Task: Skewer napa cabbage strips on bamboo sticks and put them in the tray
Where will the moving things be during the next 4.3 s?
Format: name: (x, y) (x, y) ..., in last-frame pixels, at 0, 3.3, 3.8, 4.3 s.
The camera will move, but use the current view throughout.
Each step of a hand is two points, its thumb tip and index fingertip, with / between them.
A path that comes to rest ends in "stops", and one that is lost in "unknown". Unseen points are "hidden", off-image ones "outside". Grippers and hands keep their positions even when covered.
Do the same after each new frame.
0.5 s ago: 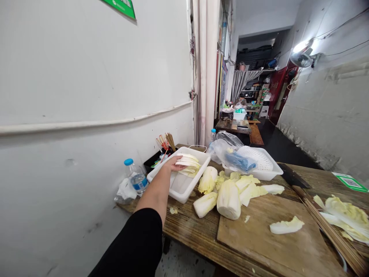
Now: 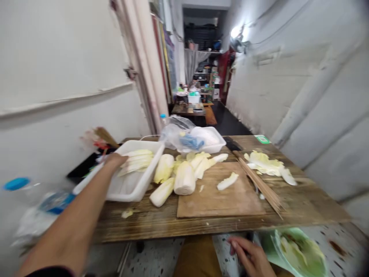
bundle of bamboo skewers: (261, 185) (316, 178) (290, 172) (264, 176)
left hand: (132, 155)/(127, 153) (298, 190)/(293, 194) (293, 217)/(300, 206) (238, 211)/(248, 208)
right hand: (240, 238)/(238, 250) (283, 177)/(283, 179) (279, 182)/(281, 179) (261, 181)/(264, 179)

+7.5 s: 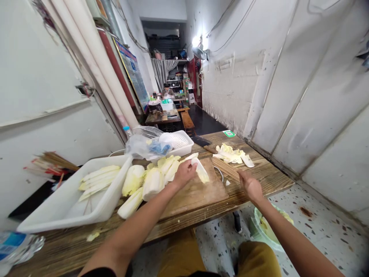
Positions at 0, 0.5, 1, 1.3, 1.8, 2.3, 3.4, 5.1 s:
single bamboo skewer: (244, 183) (235, 198) (236, 200) (239, 200) (240, 201) (239, 203) (242, 206) (299, 204)
napa cabbage strip: (201, 170) (197, 193) (199, 195) (200, 195) (202, 196) (203, 199) (222, 206) (300, 219)
napa cabbage strip: (248, 161) (248, 161) (248, 161) (248, 161) (248, 161) (248, 161) (248, 161) (257, 174)
left hand: (199, 164)/(199, 165) (202, 177)/(204, 180) (204, 181)/(205, 181) (207, 182)/(208, 183) (210, 184)/(210, 184) (213, 188)/(214, 191) (233, 200)/(234, 206) (266, 166)/(259, 153)
right hand: (237, 176)/(237, 172) (240, 205)/(227, 190) (240, 206)/(229, 193) (243, 207)/(232, 193) (246, 208)/(233, 194) (243, 209)/(231, 195) (247, 213)/(240, 214) (318, 237)/(311, 220)

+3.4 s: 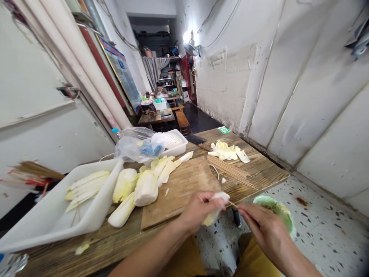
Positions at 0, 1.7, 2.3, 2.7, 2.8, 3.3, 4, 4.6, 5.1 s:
single bamboo skewer: (236, 206) (294, 199) (250, 225) (250, 228) (251, 227) (255, 227) stops
napa cabbage strip: (216, 208) (296, 215) (252, 247) (255, 253) (255, 252) (260, 253) (260, 252) (261, 258) (259, 257)
napa cabbage strip: (243, 156) (253, 170) (203, 206) (202, 210) (202, 210) (205, 208) (207, 210) (210, 213) (209, 214)
left hand: (227, 201)/(228, 206) (260, 162)/(253, 149) (214, 197)/(217, 190) (213, 198)/(217, 196) (214, 198)/(217, 197) (217, 197)/(220, 195) (219, 199)/(222, 197) (223, 206)/(224, 202) (224, 208)/(228, 204)
right hand: (242, 213)/(235, 214) (314, 233)/(308, 215) (270, 244)/(263, 236) (275, 253)/(266, 236) (276, 252)/(266, 236) (282, 252)/(271, 238) (279, 249)/(269, 236) (282, 255)/(271, 244) (279, 255)/(267, 242)

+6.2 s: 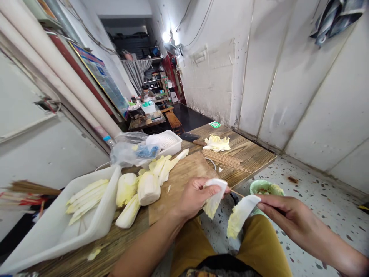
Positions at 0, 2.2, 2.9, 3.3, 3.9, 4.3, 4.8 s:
single bamboo skewer: (241, 197) (261, 182) (227, 190) (227, 189) (231, 188) (232, 190) (233, 191)
napa cabbage strip: (242, 213) (256, 195) (228, 212) (228, 212) (232, 208) (233, 210) (235, 211)
napa cabbage strip: (214, 196) (252, 185) (221, 199) (221, 199) (225, 196) (226, 198) (227, 199)
napa cabbage strip: hidden (212, 149) (190, 189) (189, 187) (191, 183) stops
left hand: (227, 191)/(230, 192) (204, 144)/(204, 137) (196, 178)/(201, 177) (195, 176)/(201, 177) (196, 172)/(202, 177) stops
right hand: (254, 207)/(240, 200) (273, 200)/(266, 195) (242, 206)/(234, 200) (241, 206)/(233, 199) (245, 204)/(236, 196) (246, 204)/(237, 199) (249, 206)/(240, 198)

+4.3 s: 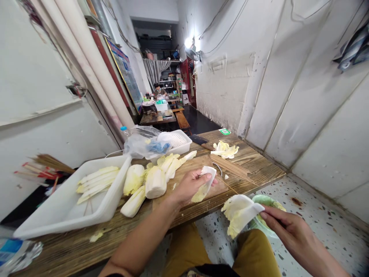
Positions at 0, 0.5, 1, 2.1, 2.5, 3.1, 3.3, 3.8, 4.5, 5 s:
single bamboo skewer: (244, 198) (245, 199) (246, 200) (246, 201) (246, 202) (248, 202) (248, 203) (249, 205) (250, 207) (252, 208)
napa cabbage strip: (244, 218) (245, 219) (246, 219) (246, 221) (246, 221) (248, 221) (249, 222) (250, 225) (253, 230) (255, 233)
napa cabbage strip: (237, 205) (238, 206) (239, 206) (239, 207) (239, 208) (241, 208) (242, 209) (242, 210) (243, 216) (244, 217)
napa cabbage strip: (205, 184) (205, 184) (205, 184) (206, 185) (206, 186) (208, 185) (208, 185) (209, 188) (209, 192) (212, 195)
left hand: (212, 174)/(215, 179) (213, 175)/(216, 181) (213, 176)/(215, 181) (215, 176)/(216, 181) (215, 177)/(216, 183) (215, 177)/(218, 182) (217, 177)/(219, 183) (218, 181)/(220, 187) (217, 186)/(219, 191) (223, 192)/(224, 194)
right hand: (259, 214)/(248, 208) (261, 216)/(251, 208) (261, 217)/(251, 209) (262, 218)/(252, 210) (261, 218)/(253, 212) (263, 219)/(254, 213) (264, 221)/(256, 215) (265, 223)/(257, 218) (270, 228)/(257, 216) (271, 230)/(258, 219)

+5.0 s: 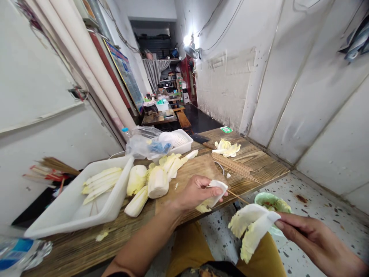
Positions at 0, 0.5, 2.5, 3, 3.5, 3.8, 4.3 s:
single bamboo skewer: (254, 208) (250, 201) hidden hidden (267, 195) (257, 185) (246, 194)
napa cabbage strip: (258, 233) (248, 222) hidden hidden (264, 204) (253, 196) (247, 211)
napa cabbage strip: (246, 217) (238, 208) hidden hidden (260, 196) (250, 187) (241, 201)
napa cabbage strip: (213, 195) (225, 195) hidden hidden (251, 188) (243, 181) (229, 196)
napa cabbage strip: hidden hidden (219, 147) (210, 145) (208, 150) (209, 151) (215, 182)
left hand: (223, 192)/(225, 194) (240, 197)/(237, 201) (222, 152)/(221, 149) (210, 142)/(208, 137) (208, 150)/(210, 146) (211, 150)/(211, 151) (222, 172)/(225, 177)
right hand: (274, 230)/(261, 218) (264, 218)/(249, 208) unknown

